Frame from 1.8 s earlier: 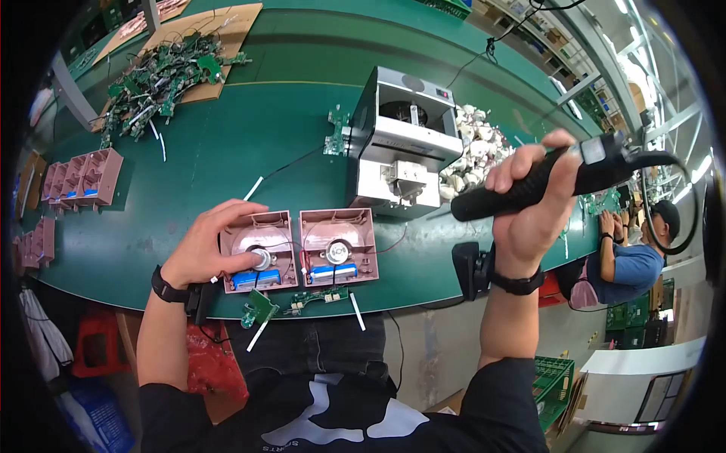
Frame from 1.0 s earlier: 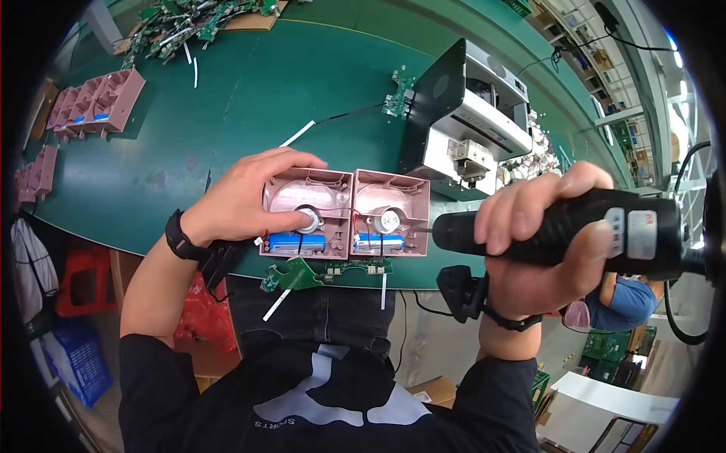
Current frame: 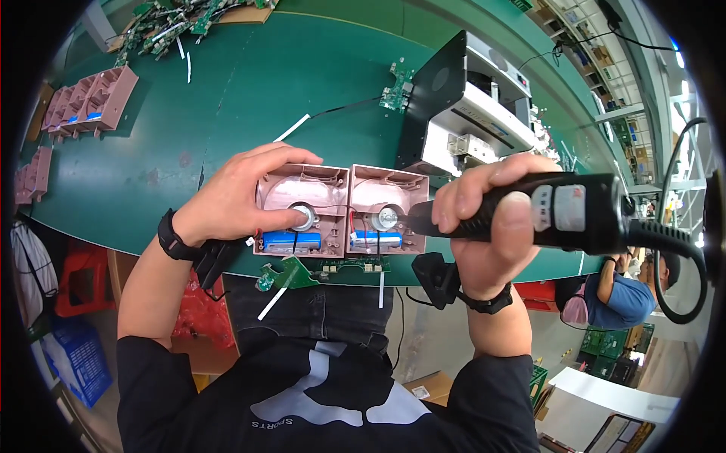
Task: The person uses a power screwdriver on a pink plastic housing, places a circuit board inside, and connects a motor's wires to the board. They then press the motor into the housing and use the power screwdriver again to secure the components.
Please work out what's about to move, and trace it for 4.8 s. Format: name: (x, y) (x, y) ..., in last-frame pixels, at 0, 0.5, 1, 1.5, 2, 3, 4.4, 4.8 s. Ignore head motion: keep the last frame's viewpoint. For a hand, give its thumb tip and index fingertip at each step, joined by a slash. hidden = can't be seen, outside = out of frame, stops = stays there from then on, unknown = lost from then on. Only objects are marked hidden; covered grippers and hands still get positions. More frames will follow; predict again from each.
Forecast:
black power screwdriver: (522, 213) (590, 166) (522, 228) (492, 212) (606, 202) (438, 224) (582, 172) (369, 234)
left hand: (295, 219)/(314, 165) (297, 221)/(314, 166) (300, 217)/(317, 163) (298, 218)/(317, 163) (302, 220)/(320, 165) (312, 221)/(327, 166) (309, 202)/(319, 165) (307, 174)/(322, 164)
right hand: (529, 210)/(507, 166) (634, 145)/(597, 123) (554, 240)/(511, 165) (482, 216)/(461, 166) (658, 194)/(628, 158) (447, 238)/(414, 154) (633, 148)/(593, 130) (364, 309)/(360, 128)

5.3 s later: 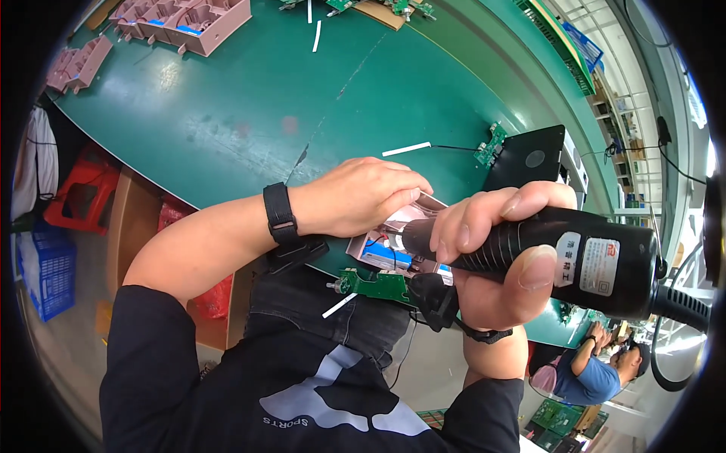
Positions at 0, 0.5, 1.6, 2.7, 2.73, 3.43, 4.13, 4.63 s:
black power screwdriver: (533, 251) (554, 225) (539, 228) (544, 235) (544, 235) (542, 233) (539, 233) (536, 231)
pink plastic housing: (395, 232) (423, 255) (486, 258) (512, 101) (523, 93) (498, 32) (560, 71) (560, 71)
pink plastic housing: (440, 267) (440, 267) (463, 253) (507, 168) (518, 161) (518, 52) (578, 99) (578, 99)
green circuit board with knob: (374, 285) (374, 285) (399, 285) hidden hidden (494, 45) (565, 86) (565, 86)
green circuit board with knob: hidden hidden (433, 286) (452, 190) (464, 180) (504, 62) (548, 90) (548, 90)
green circuit board with wire: (491, 145) (491, 145) (491, 145) (491, 145) (491, 145) (491, 145) (496, 130) outside
left hand: (415, 194)/(421, 192) (411, 195)/(418, 189) (407, 234)/(393, 225) (404, 131)/(391, 129) (412, 124)/(398, 122) (483, 32)/(470, 21) (477, 136)/(486, 119) (413, 4)/outside
right hand: (539, 260)/(510, 191) (547, 205)/(533, 176) (536, 227)/(555, 213) (520, 247)/(549, 229) (520, 248)/(549, 229) (515, 254)/(542, 236) (515, 249)/(544, 230) (519, 237)/(548, 221)

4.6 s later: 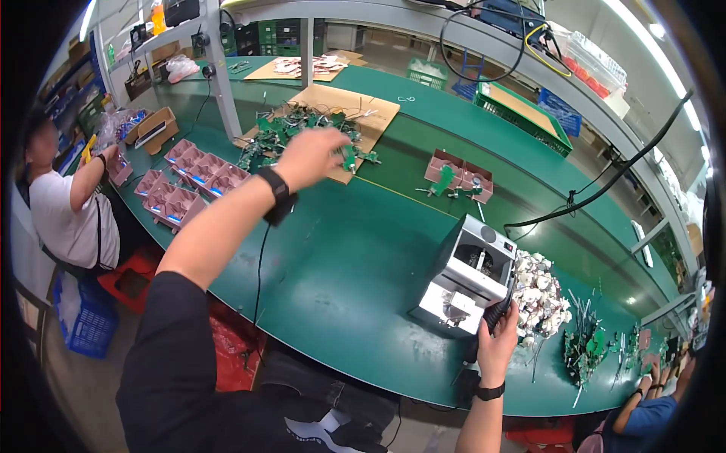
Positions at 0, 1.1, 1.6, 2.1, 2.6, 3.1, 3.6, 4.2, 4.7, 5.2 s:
black power screwdriver: (497, 311) (480, 337) stops
pink plastic housing: (159, 195) (159, 195) (159, 188) (263, 248) (339, 304) stops
pink plastic housing: (184, 207) (184, 207) (185, 200) (302, 293) (385, 342) stops
green circuit board with knob: hidden hidden hidden hidden hidden hidden (281, 129) (281, 130) (293, 131) (317, 215)
left hand: (341, 166)/(347, 148) (168, 204)/(160, 197) (163, 195)/(162, 192) (268, 278)/(265, 274) (358, 340)/(354, 333) (293, 178)/(293, 155) (285, 147)/(287, 121) (292, 112)/(288, 113) (304, 108)/(299, 108) (350, 184)/(348, 184)
right hand: (483, 322)/(511, 299) (406, 368)/(415, 361) (386, 365)/(396, 356) (356, 370)/(371, 345) (398, 385)/(422, 358) (429, 396)/(444, 384) (427, 395)/(440, 385) (419, 375)/(420, 374) (411, 381)/(414, 379) (412, 379)/(417, 376)

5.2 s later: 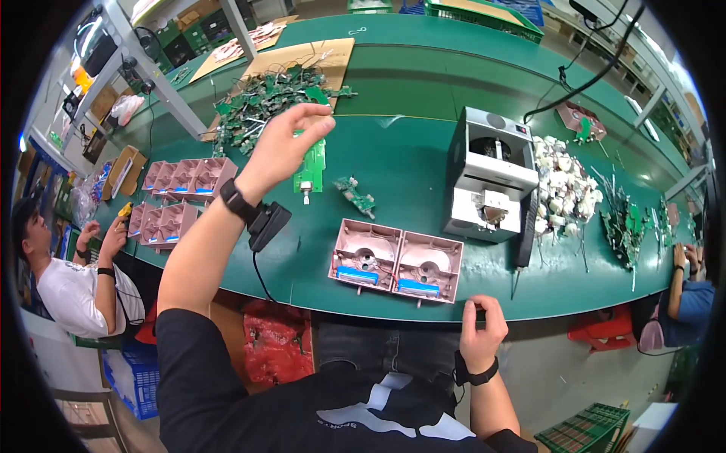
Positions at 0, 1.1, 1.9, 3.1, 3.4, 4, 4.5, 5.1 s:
pink plastic housing: (366, 255) (370, 255) (319, 255) (327, 261) (326, 261) (309, 278) (328, 279) (326, 259)
green circuit board with knob: (310, 165) (404, 387) (380, 397) (380, 368) (362, 359) (340, 350) (353, 355) (330, 306)
left hand: (331, 120)/(330, 122) (355, 295)/(356, 210) (304, 288)/(296, 212) (321, 293)/(286, 220) (331, 314)/(276, 234) (314, 319)/(249, 219) (329, 317)/(282, 227) (313, 291)/(296, 228)
right hand: (471, 304)/(475, 300) (398, 393)/(393, 376) (378, 402)/(372, 386) (375, 382)/(370, 370) (362, 369)/(356, 356) (357, 338)/(352, 329) (350, 336)/(349, 328) (349, 329)/(357, 324)

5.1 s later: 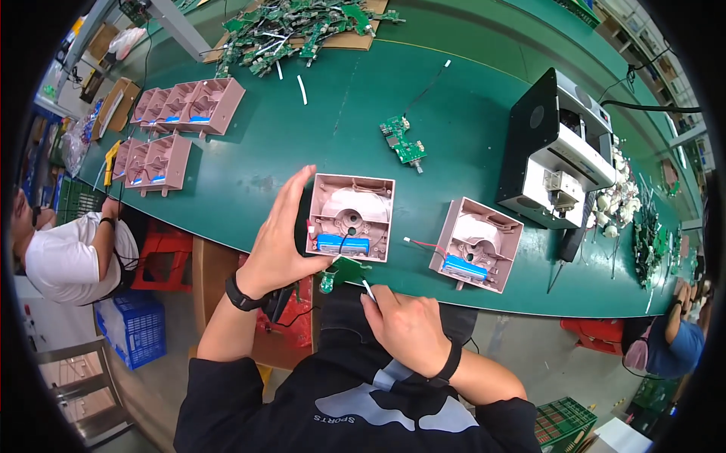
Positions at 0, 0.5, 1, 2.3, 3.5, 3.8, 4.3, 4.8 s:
pink plastic housing: (351, 217) (361, 221) (380, 218) (402, 225) (450, 242) stops
green circuit board with knob: (346, 273) (355, 276) (368, 275) (395, 288) stops
green circuit board with knob: (402, 140) (402, 140) (402, 140) (402, 140) (381, 172) (424, 340) (475, 409) (479, 389)
left hand: (326, 252)/(313, 173) (331, 256)/(354, 236) (343, 250)/(369, 236) (359, 254)/(385, 238) (402, 198)/(420, 185) (445, 356)/(452, 328) (446, 315)/(515, 239) (449, 270)/(520, 224)
right hand: (366, 302)/(376, 297) (368, 304)/(375, 296) (371, 311)/(380, 304) (450, 260)/(460, 281) (468, 335)/(493, 320) (424, 348)/(461, 312) (507, 400)/(499, 382) (513, 368)/(499, 361)

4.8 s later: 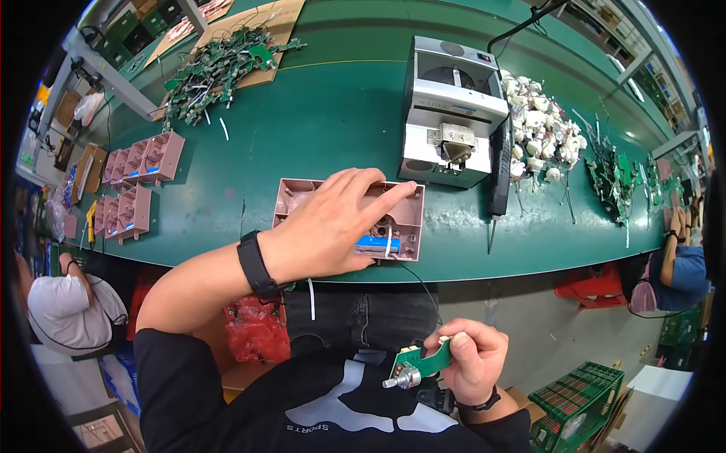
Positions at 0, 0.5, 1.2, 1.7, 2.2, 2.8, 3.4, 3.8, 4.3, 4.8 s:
green circuit board with knob: (420, 362) (406, 363) (408, 361) (370, 319) (377, 292) (375, 290) (371, 275) stops
small white motor with wires: hidden hidden hidden hidden hidden hidden (515, 168) (515, 168) (539, 160) (539, 159)
left hand: (366, 250)/(413, 185) (362, 254)/(415, 194) (360, 254)/(408, 198) (364, 254)/(388, 220) (355, 259)/(386, 236) (357, 259)/(377, 233) (358, 255)/(374, 233) (355, 252)/(368, 228) (341, 371)/(366, 327) (360, 389)/(382, 358)
right hand: (451, 334)/(435, 329) (444, 335)/(425, 332) (445, 334)/(426, 332) (402, 302)/(393, 293) (412, 291)/(411, 277) (381, 289)/(379, 276) (403, 307)/(402, 302) (542, 187)/(547, 167) (540, 181)/(546, 157) (540, 164)/(548, 145)

